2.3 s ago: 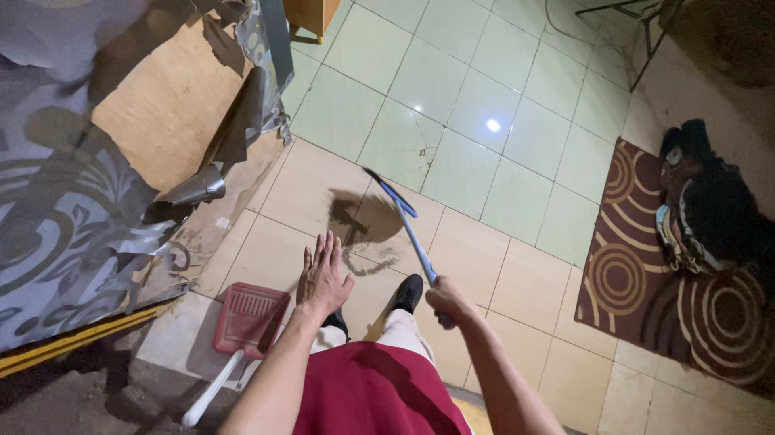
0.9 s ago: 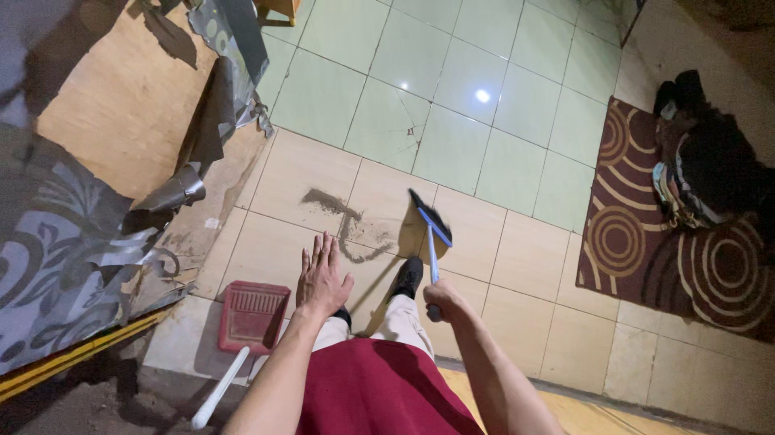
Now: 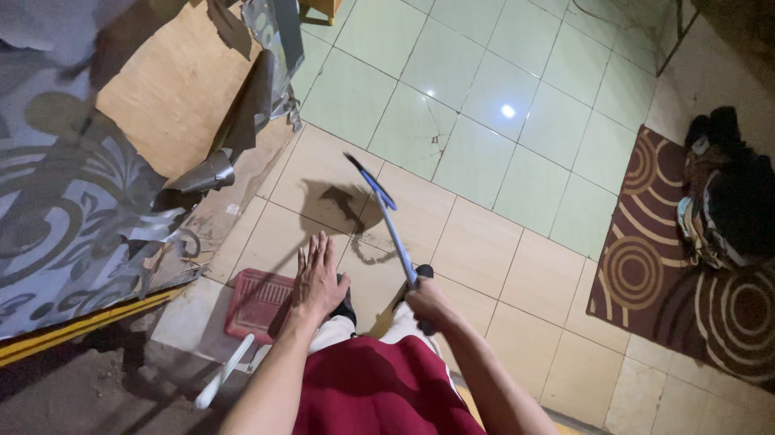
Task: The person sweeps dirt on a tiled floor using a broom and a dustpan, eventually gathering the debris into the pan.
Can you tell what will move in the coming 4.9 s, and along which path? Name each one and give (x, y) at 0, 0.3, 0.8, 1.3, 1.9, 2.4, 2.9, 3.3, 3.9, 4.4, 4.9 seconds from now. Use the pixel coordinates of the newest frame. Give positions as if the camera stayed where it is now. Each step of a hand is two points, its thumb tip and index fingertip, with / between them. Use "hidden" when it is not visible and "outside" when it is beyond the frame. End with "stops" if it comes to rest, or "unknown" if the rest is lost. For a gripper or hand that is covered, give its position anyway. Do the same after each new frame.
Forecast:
blue broom with black bristles: (389, 222) (407, 210) (349, 229) (424, 255) (356, 231) (394, 260) (342, 254) (396, 217) (335, 237) (367, 194) (353, 233)
left hand: (346, 275)/(328, 236) (346, 276)/(324, 235) (346, 275)/(323, 236) (351, 281)/(333, 240) (350, 283)/(331, 241) (349, 286)/(336, 244) (343, 285)/(326, 243) (330, 273)/(311, 231) (331, 273)/(311, 233) (337, 276)/(314, 242) (348, 286)/(310, 258)
right hand: (414, 296)/(412, 294) (411, 266)/(413, 264) (379, 305)/(379, 296) (424, 304)/(423, 308) (381, 299)/(380, 301) (398, 317)/(397, 320) (353, 308)/(353, 309) (427, 277)/(426, 277) (364, 308)/(360, 306) (391, 249)/(393, 243) (420, 268)/(419, 270)

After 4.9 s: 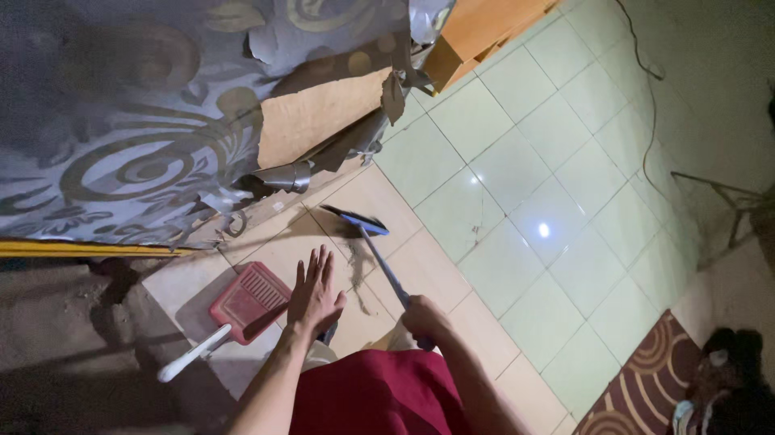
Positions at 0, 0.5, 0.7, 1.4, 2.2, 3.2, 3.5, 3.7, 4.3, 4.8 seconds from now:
blue broom with black bristles: (374, 250) (383, 276) (373, 314) (373, 335) (376, 368) (280, 406) (254, 426) (271, 415) (393, 336) (433, 388)
left hand: (342, 290)/(328, 249) (364, 334)/(329, 314) (382, 372)/(341, 362) (402, 411)/(360, 418) (402, 401)/(359, 410) (391, 410)/(351, 429) outside outside (441, 430)/outside (466, 409)/(429, 427)
right hand: (409, 315)/(407, 316) (471, 306)/(481, 304) (466, 301)/(478, 292) (415, 278)/(421, 261) (414, 307)/(423, 288) (341, 343)/(345, 329) (304, 384)/(307, 374) (334, 367)/(342, 364) (455, 284)/(461, 273) (453, 326)/(453, 317)

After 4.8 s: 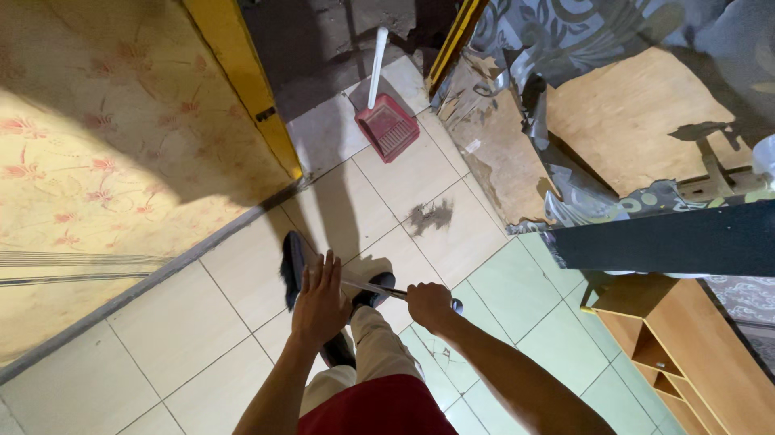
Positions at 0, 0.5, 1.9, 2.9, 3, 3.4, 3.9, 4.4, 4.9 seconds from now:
blue broom with black bristles: (348, 283) (428, 210) (424, 41) (469, 111) (476, 117) (453, 134) (479, 151) (480, 163) (474, 176)
left hand: (351, 301)/(336, 259) (371, 249)/(361, 208) (403, 100)/(410, 64) (409, 107)/(427, 79) (407, 113)/(426, 86) (412, 127)/(431, 99) (416, 128)/(437, 102) (416, 137)/(438, 112) (418, 157)/(442, 132)
right hand: (415, 298)/(422, 299) (514, 229)/(525, 230) (446, 120)/(444, 138) (445, 168)/(446, 168) (447, 155)/(444, 161) (420, 175)/(420, 177) (443, 189)/(446, 193) (447, 212)/(447, 218) (443, 219)/(441, 221)

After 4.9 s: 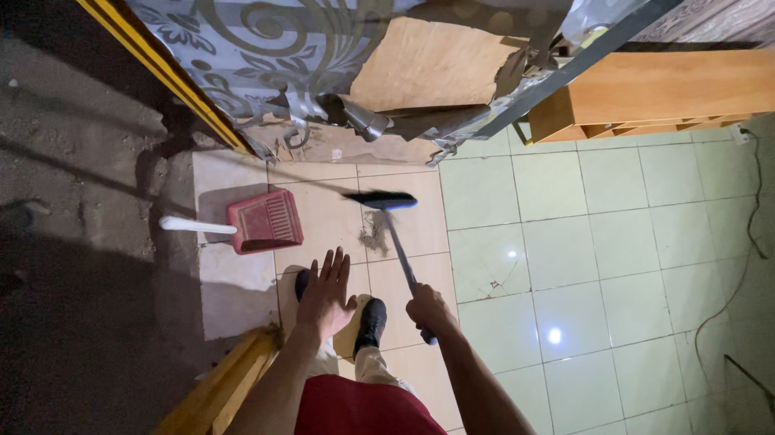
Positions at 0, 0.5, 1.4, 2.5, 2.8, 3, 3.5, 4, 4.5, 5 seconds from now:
blue broom with black bristles: (395, 237) (432, 209) (495, 267) (465, 217) (414, 200) (394, 179) (474, 251) (413, 201) (451, 207) (411, 196)
left hand: (355, 297)/(343, 255) (378, 291)/(368, 247) (398, 277)/(394, 233) (365, 217)/(374, 175) (373, 209)/(382, 170) (386, 206)/(394, 166) (401, 208)/(418, 169) (386, 214)/(403, 175) (385, 204)/(401, 165) (373, 208)/(383, 168)
right hand: (420, 302)/(417, 296) (447, 263)/(447, 260) (481, 311)/(480, 315) (451, 267)/(451, 267) (393, 253)/(395, 253) (389, 237)/(387, 237) (438, 288)/(434, 292) (380, 239)/(375, 242) (429, 273)/(430, 276) (390, 244)/(390, 246)

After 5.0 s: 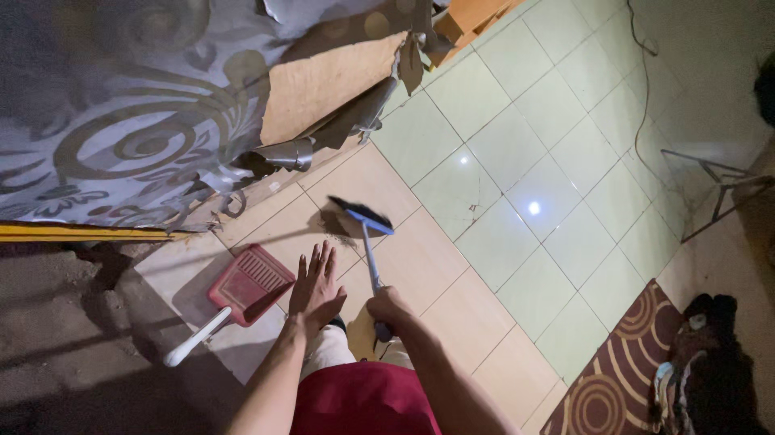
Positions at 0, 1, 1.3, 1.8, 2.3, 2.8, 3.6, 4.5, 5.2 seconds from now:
blue broom with black bristles: (368, 248) (387, 271) (383, 301) (458, 392) (421, 323) (397, 276) (445, 381) (549, 407) (445, 354)
left hand: (343, 286)/(331, 245) (400, 333)/(362, 319) (436, 358)/(398, 359) (500, 398)/(472, 426) (508, 364)/(485, 395) (504, 334)/(484, 367) (527, 385)/(516, 422) (571, 407)/outside (555, 406)/outside
right hand: (375, 304)/(375, 302) (439, 314)/(436, 304) (479, 291)/(475, 271) (461, 327)/(457, 308) (419, 248)/(414, 226) (400, 198)/(396, 172) (447, 311)/(439, 291) (536, 355)/(529, 337) (463, 284)/(459, 259)

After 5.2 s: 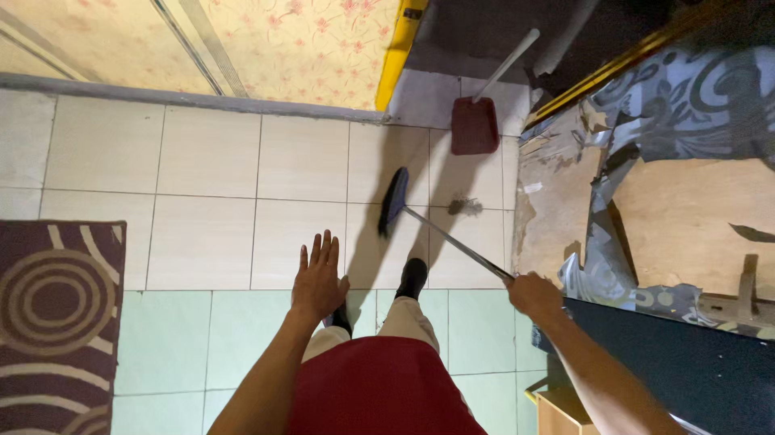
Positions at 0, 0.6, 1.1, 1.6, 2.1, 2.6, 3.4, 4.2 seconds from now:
blue broom with black bristles: (434, 227) (388, 186) (438, 170) (348, 126) (463, 128) (466, 28) (475, 129) (557, 148)
left hand: (346, 280)/(333, 240) (388, 233)/(375, 193) (412, 190)/(398, 153) (391, 164)/(374, 127) (429, 132)/(417, 94) (447, 83)/(443, 45) (479, 52)/(499, 19) (542, 80)/(570, 52)
right hand: (504, 279)/(520, 292) (446, 237)/(451, 247) (529, 218)/(542, 235) (400, 161)/(402, 165) (533, 188)/(543, 206) (480, 87)/(480, 106) (498, 210)/(501, 201) (565, 220)/(555, 221)

